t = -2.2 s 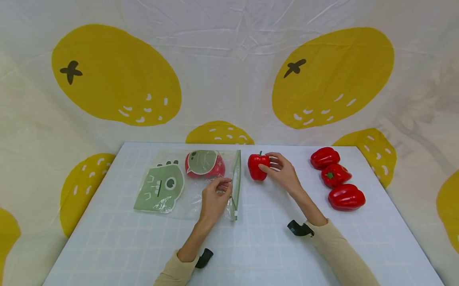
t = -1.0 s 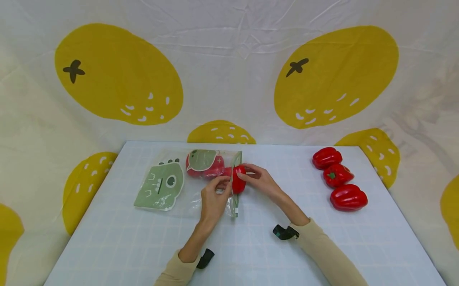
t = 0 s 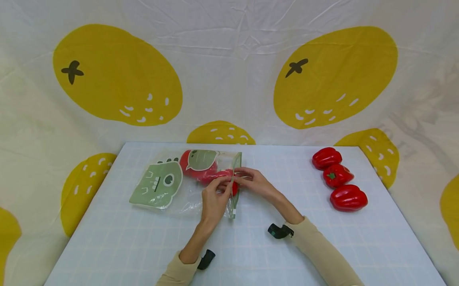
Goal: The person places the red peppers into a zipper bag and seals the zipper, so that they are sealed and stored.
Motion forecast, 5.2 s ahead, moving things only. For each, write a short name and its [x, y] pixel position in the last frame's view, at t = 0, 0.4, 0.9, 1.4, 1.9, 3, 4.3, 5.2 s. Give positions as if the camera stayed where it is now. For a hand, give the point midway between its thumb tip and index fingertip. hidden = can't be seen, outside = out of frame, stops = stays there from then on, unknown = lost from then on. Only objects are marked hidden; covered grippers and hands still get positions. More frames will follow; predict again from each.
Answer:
red bell pepper: [226, 182] [222, 182] [217, 182] [214, 182] stops
right hand: [233, 176] [230, 177] [226, 176] [222, 175] [221, 176] [229, 177] [277, 159] [319, 164]

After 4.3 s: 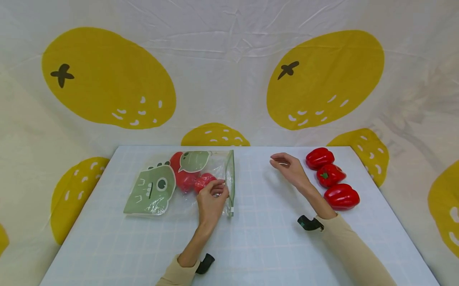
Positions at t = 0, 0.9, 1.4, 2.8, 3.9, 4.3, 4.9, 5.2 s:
red bell pepper: [341, 196] [341, 196] [341, 196] [342, 196] [320, 182] [304, 175] [281, 168] [272, 167]
right hand: [271, 160] [312, 164] [331, 172] [354, 194] [332, 177] [315, 171] [290, 163] [281, 162]

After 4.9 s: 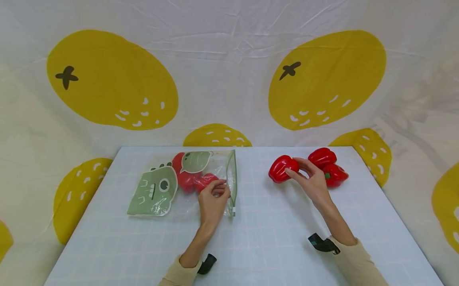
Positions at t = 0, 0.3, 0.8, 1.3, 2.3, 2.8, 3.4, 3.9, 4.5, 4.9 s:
red bell pepper: [283, 168] [274, 167] [259, 164] [245, 165] [226, 168] [221, 169] [215, 171] [211, 171] [206, 170] [203, 170]
right hand: [292, 164] [283, 162] [266, 160] [251, 161] [232, 165] [227, 167] [223, 170] [222, 172] [216, 170] [215, 170]

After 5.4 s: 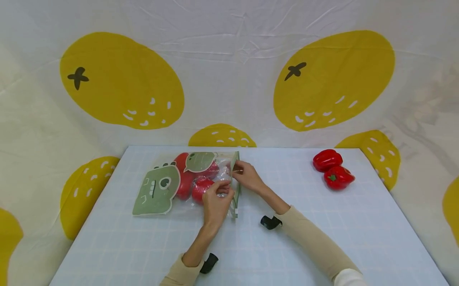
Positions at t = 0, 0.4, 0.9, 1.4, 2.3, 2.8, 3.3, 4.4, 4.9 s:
red bell pepper with green stem: [339, 178] [339, 178] [339, 178] [339, 178] [339, 178] [339, 178] [339, 178] [335, 176] [330, 174]
right hand: [228, 170] [236, 168] [249, 167] [267, 164] [304, 161] [322, 167] [334, 173] stops

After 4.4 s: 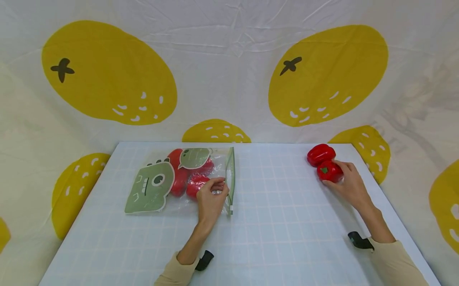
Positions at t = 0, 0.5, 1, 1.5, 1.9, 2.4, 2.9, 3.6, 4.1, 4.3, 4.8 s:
red bell pepper with green stem: [330, 172] [325, 170] [314, 167] [299, 164] [288, 163] [275, 163] [258, 164] [239, 167] [229, 169] [226, 168] [222, 167]
right hand: [331, 173] [329, 171] [320, 167] [309, 161] [298, 160] [284, 158] [266, 160] [245, 163] [234, 164] [231, 164] [230, 161]

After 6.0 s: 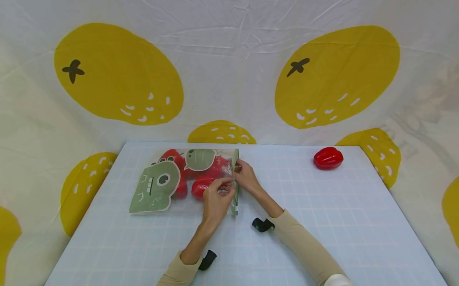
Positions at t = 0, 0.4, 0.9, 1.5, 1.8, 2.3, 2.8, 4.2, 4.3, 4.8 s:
right hand: [229, 169] [228, 168] [230, 166] [241, 162] [250, 160] [269, 157] [288, 155] [326, 157] stops

